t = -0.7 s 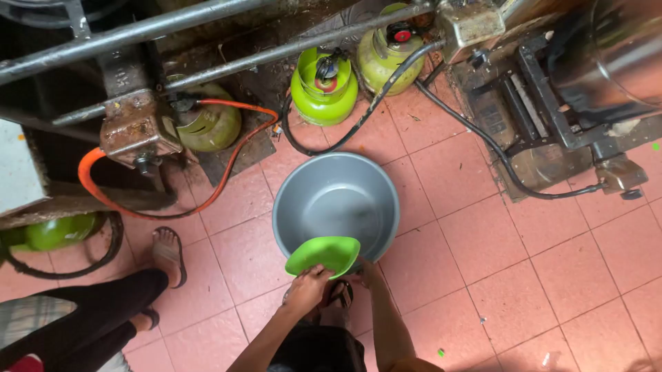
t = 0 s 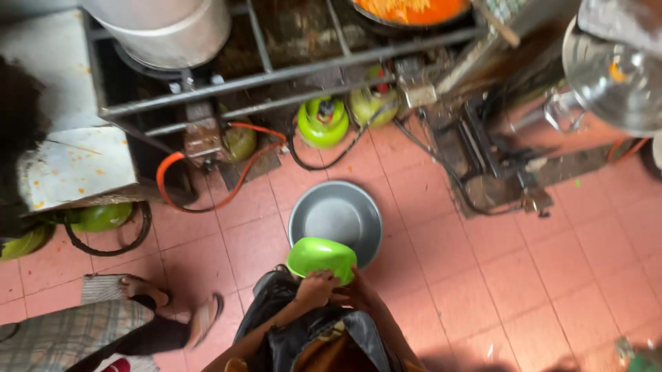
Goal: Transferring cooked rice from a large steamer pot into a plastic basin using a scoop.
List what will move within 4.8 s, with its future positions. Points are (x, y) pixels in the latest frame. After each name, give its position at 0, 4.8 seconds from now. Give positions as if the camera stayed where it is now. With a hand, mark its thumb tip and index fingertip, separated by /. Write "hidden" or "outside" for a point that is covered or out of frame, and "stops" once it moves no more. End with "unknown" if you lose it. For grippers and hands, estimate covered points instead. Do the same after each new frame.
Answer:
left hand: (331, 284)/(335, 278) (358, 50)/(352, 25)

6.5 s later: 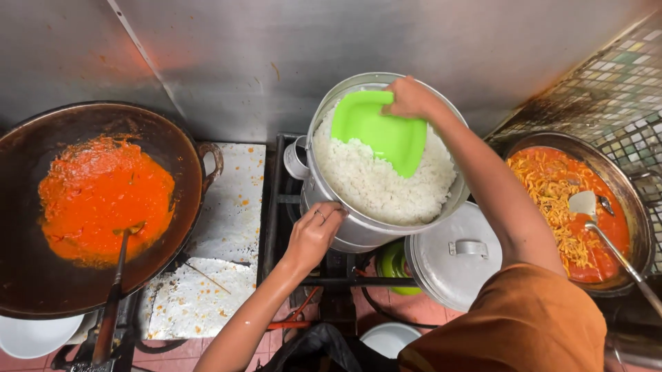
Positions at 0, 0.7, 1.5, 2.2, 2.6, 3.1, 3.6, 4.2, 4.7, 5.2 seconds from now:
green square plastic bowl: (381, 129) (386, 156) (383, 155) (445, 133) (484, 184) outside outside outside (417, 108) (398, 116)
left hand: (340, 221)/(342, 216) (336, 222)/(341, 214) (340, 221)/(343, 215) (339, 210)/(340, 208) (394, 236)/(395, 228) (450, 275)/(450, 265) (461, 296)/(458, 283) (292, 186)/(285, 178) (282, 152)/(273, 142) (288, 174)/(277, 147)
right hand: (384, 113)/(382, 105) (395, 159)/(406, 154) (384, 145)/(382, 148) (471, 129)/(452, 126) (514, 192)/(489, 182) outside outside outside (445, 101)/(449, 75) (421, 111)/(423, 110)

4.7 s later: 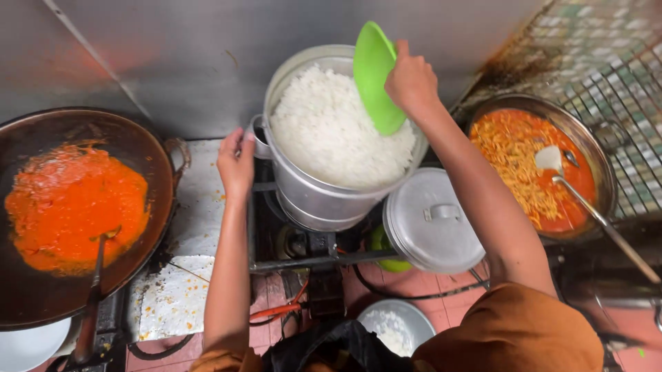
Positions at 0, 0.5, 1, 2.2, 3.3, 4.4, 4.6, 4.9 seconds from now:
green square plastic bowl: (376, 79) (364, 91) (345, 119) (444, 152) outside (392, 96) (404, 87) (478, 79)
left hand: (250, 137)/(241, 129) (259, 158)/(244, 132) (259, 160)/(243, 133) (328, 189)/(350, 169) (422, 275)/(432, 288) (325, 194)/(328, 187) (328, 171)/(329, 164) (343, 90)/(342, 89)
right hand: (402, 68)/(403, 42) (385, 83)/(387, 82) (349, 117)/(345, 120) (449, 158)/(438, 144) outside (413, 78)/(405, 68) (434, 76)/(422, 63) (500, 102)/(505, 85)

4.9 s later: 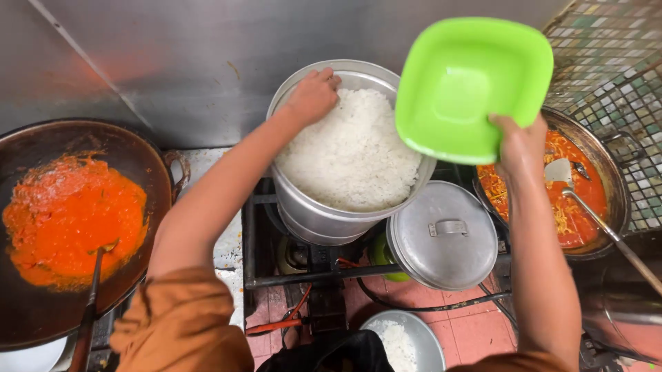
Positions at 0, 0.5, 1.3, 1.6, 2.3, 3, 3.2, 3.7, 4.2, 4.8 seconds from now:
green square plastic bowl: (473, 90) (589, 254) (592, 286) (583, 278) (497, 133) (366, 134) (364, 142) (353, 148) (341, 147) (341, 140)
left hand: (331, 99)/(330, 98) (340, 108)/(333, 99) (334, 83)/(331, 80) (280, 13)/(280, 13) (330, 191)/(333, 179) (315, 215)/(317, 203) (316, 215)/(319, 203) (316, 213)/(319, 203) (316, 212)/(320, 201) (306, 203)/(294, 166)
right hand: (496, 115)/(502, 96) (604, 276)/(603, 273) (599, 314)/(600, 307) (595, 299)/(599, 287) (524, 143)/(537, 130) (380, 120)/(369, 112) (375, 133)/(370, 125) (354, 148)/(368, 147) (344, 150)/(345, 147) (340, 137)/(344, 143)

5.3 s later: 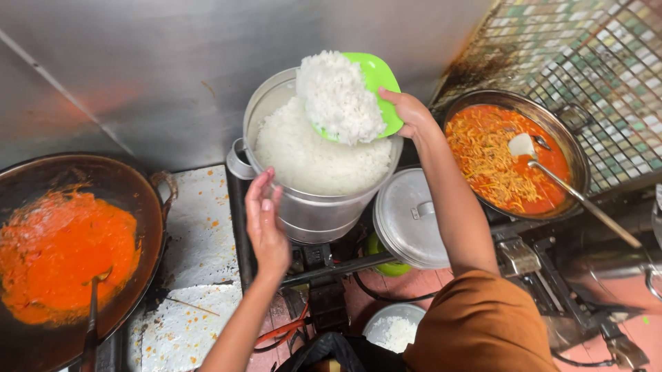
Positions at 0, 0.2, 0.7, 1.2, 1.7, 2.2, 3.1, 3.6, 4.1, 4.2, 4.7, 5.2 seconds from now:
green square plastic bowl: (364, 96) (403, 109) (524, 314) (500, 370) (554, 298) (330, 71) (321, 112) (323, 124) (332, 118) (329, 120) (394, 96) (515, 283)
left hand: (279, 202)/(267, 176) (345, 203)/(367, 188) (426, 278)/(444, 288) (457, 309)/(451, 315) (366, 218)/(367, 209) (286, 167)/(250, 128) (299, 176)/(264, 137) (299, 177)/(264, 137) (299, 179)/(264, 137) (297, 176)/(259, 133) (280, 165)/(276, 141) (428, 266)/(442, 267)
right hand: (380, 89)/(366, 94) (422, 108)/(404, 108) (544, 324)/(529, 320) outside (579, 325)/(573, 318) (356, 70)/(348, 51) (334, 107)/(337, 108) (329, 125)/(334, 127) (333, 115)/(329, 112) (331, 109)/(329, 109) (414, 87)/(397, 90) (543, 287)/(522, 278)

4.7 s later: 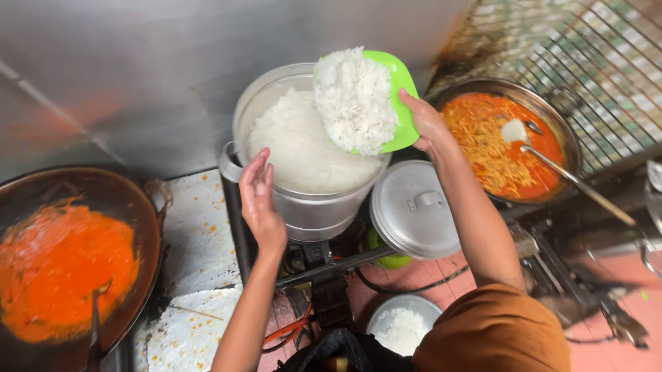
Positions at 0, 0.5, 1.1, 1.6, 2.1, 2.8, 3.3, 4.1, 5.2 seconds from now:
green square plastic bowl: (381, 101) (510, 279) (525, 367) outside outside outside outside outside outside
left hand: (269, 183)/(264, 159) (424, 266)/(439, 266) (416, 307)/(419, 300) outside outside outside outside outside outside
right hand: (400, 92)/(383, 95) (538, 282)/(517, 274) outside outside outside outside outside outside outside

